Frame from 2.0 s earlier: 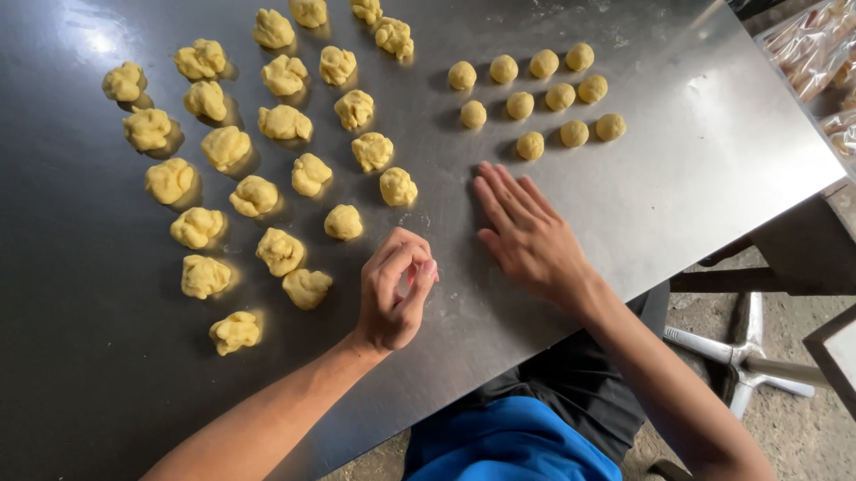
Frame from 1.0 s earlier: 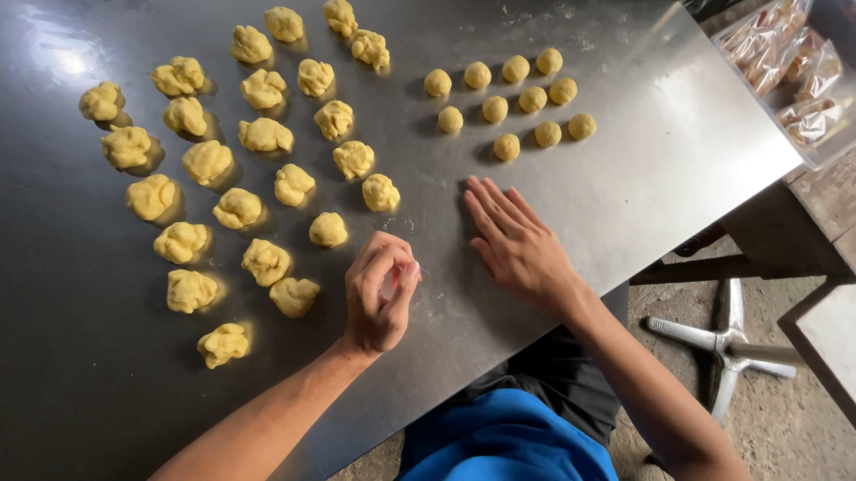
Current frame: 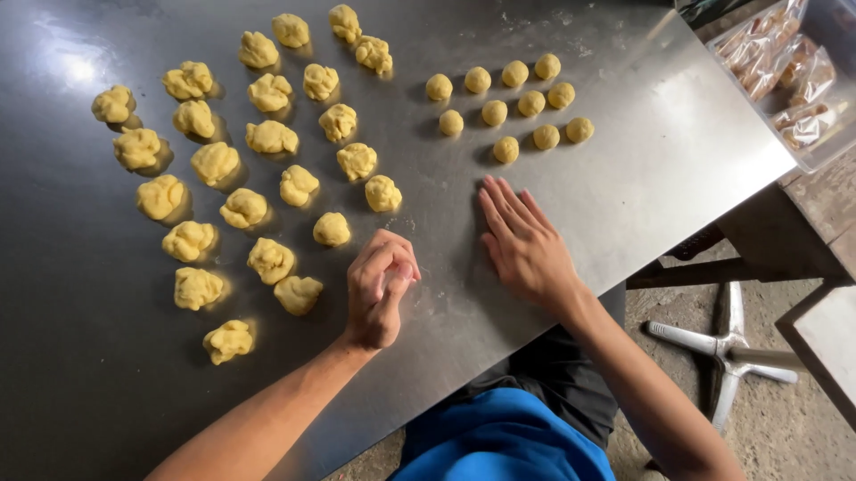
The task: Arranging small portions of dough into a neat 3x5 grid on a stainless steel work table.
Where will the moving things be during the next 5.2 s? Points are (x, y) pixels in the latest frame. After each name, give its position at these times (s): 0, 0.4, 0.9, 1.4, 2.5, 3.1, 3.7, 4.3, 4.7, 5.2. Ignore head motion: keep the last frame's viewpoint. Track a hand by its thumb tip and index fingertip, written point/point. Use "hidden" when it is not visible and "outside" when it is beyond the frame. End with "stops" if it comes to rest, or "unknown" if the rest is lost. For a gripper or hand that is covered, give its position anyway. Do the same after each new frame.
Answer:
left hand: (410, 264)/(412, 288) (408, 274)/(414, 292) (409, 265)/(416, 286) (407, 263)/(412, 269) (408, 267)/(412, 270) (405, 266)/(411, 273) (404, 264)/(410, 280) (402, 260)/(414, 275) (410, 261)/(415, 277) (401, 254)/(408, 273)
right hand: (482, 235)/(479, 194) (438, 243)/(434, 198) (453, 236)/(448, 193) (458, 254)/(465, 195) (480, 245)/(489, 188) (481, 273)/(488, 215) (470, 302)/(484, 242) (443, 324)/(442, 264) (476, 295)/(480, 246) (472, 285)/(472, 243)

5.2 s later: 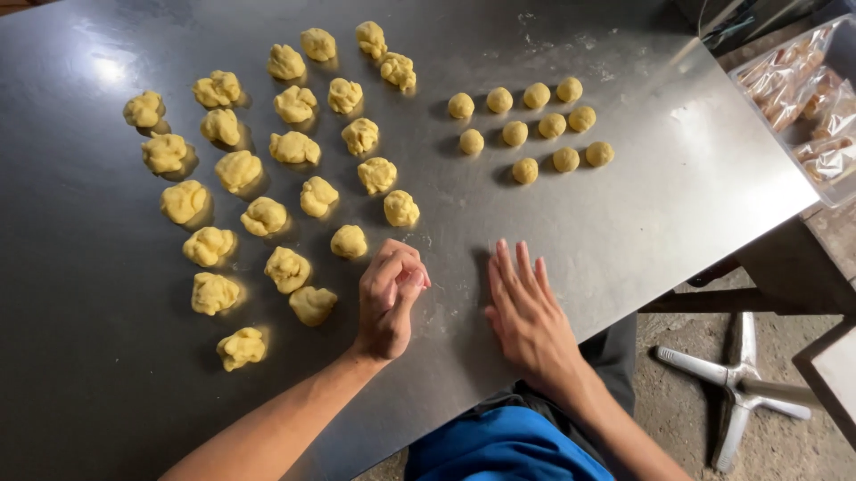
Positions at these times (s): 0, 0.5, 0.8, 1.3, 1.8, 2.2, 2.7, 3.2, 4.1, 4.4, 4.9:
left hand: (419, 272)/(424, 292) (419, 271)/(420, 294) (420, 270)/(424, 294) (425, 267)/(426, 294) (431, 269)/(428, 297) (435, 267)/(430, 294) (431, 270)/(428, 292) (427, 269)/(424, 296) (422, 273)/(419, 305) (421, 270)/(420, 304) (399, 270)/(419, 308)
right hand: (486, 305)/(488, 263) (498, 289)/(504, 245) (431, 282)/(432, 233) (433, 291)/(438, 235) (442, 281)/(444, 229) (438, 316)/(441, 261) (432, 321)/(428, 261) (454, 345)/(452, 278) (493, 283)/(501, 225) (437, 294)/(434, 239) (432, 319)/(426, 256)

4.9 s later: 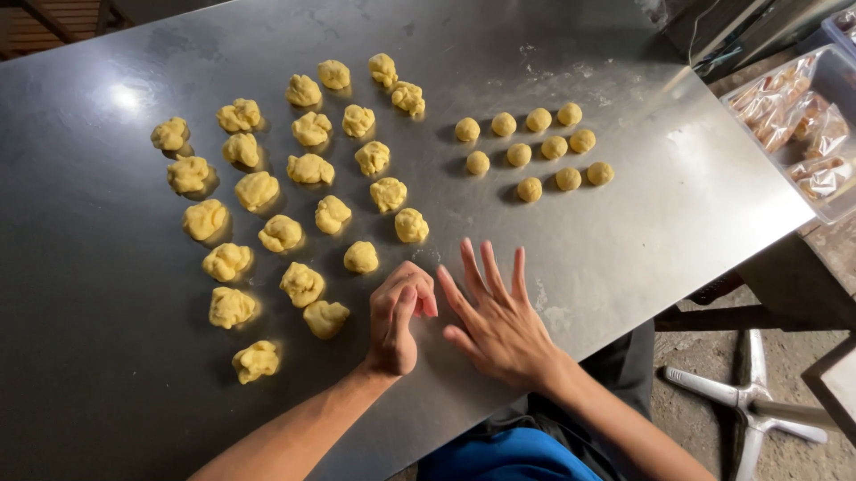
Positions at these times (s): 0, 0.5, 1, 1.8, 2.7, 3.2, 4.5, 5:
left hand: (410, 283)/(429, 321) (403, 282)/(428, 322) (405, 287)/(430, 324) (415, 283)/(431, 326) (443, 308)/(438, 327) (451, 311)/(446, 327) (453, 300)/(445, 327) (451, 296)/(443, 327)
right hand: (440, 333)/(434, 271) (440, 358)/(434, 296) (459, 369)/(469, 301) (481, 277)/(490, 231) (452, 291)/(452, 249) (456, 316)/(460, 273) (507, 286)/(508, 248) (508, 291)/(509, 253)

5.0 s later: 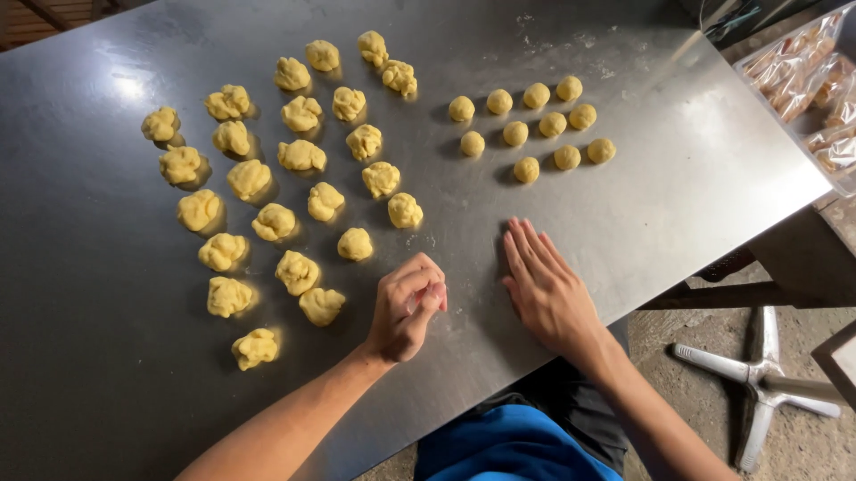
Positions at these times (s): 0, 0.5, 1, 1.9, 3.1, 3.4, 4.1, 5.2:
right hand: (503, 277)/(504, 237) (502, 299)/(507, 254) (495, 299)/(502, 255) (500, 261)/(501, 219) (455, 323)/(458, 273) (499, 269)/(502, 223) (436, 325)/(443, 271) (442, 277)/(434, 235)

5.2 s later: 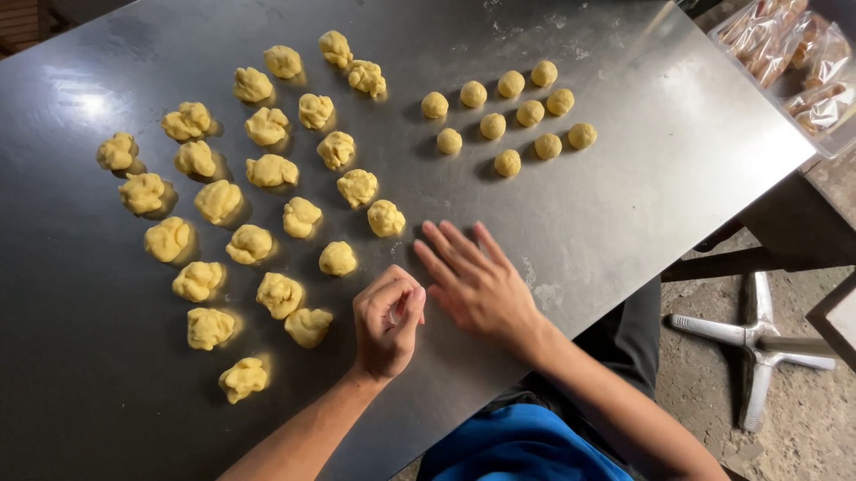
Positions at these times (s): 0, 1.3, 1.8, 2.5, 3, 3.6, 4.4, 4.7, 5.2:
smooth yellow dough ball: hidden (504, 248) (504, 248) (500, 249) (484, 187) (462, 176) stops
rough yellow dough lump: (366, 79) (366, 79) (366, 79) (366, 79) (366, 79) (366, 79) (361, 80) (366, 74) (507, 293)
right hand: (427, 286)/(414, 244) (532, 208)/(526, 180) (511, 274)/(493, 235) (506, 263)/(493, 250) (485, 203)/(478, 187) (467, 190)/(457, 173) (359, 102)/(393, 82) (376, 74)/(376, 61) (500, 284)/(494, 263)

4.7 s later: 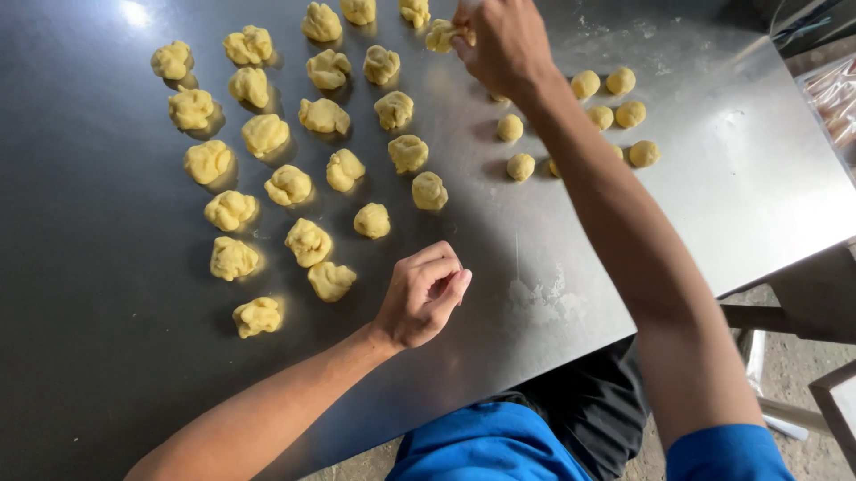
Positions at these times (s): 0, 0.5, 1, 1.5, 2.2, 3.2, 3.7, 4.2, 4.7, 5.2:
rough yellow dough lump: (444, 36) (547, 291) hidden hidden hidden hidden hidden hidden hidden hidden
left hand: (466, 272)/(453, 304) (472, 269)/(455, 304) (468, 267)/(455, 303) (460, 260)/(450, 297) (456, 255)/(447, 295) (458, 255)/(445, 297) (461, 261)/(444, 299) (455, 259)/(439, 298) (453, 262)/(439, 299) (447, 271)/(441, 302)
right hand: (453, 39)/(456, 25) (537, 281)/(535, 259) (511, 286)/(514, 230) (500, 295)/(506, 242) (467, 290)/(467, 236) (470, 272)/(476, 215) (476, 265)/(482, 209) (489, 259)/(505, 200) (478, 248)/(486, 194) (470, 262)/(477, 213)

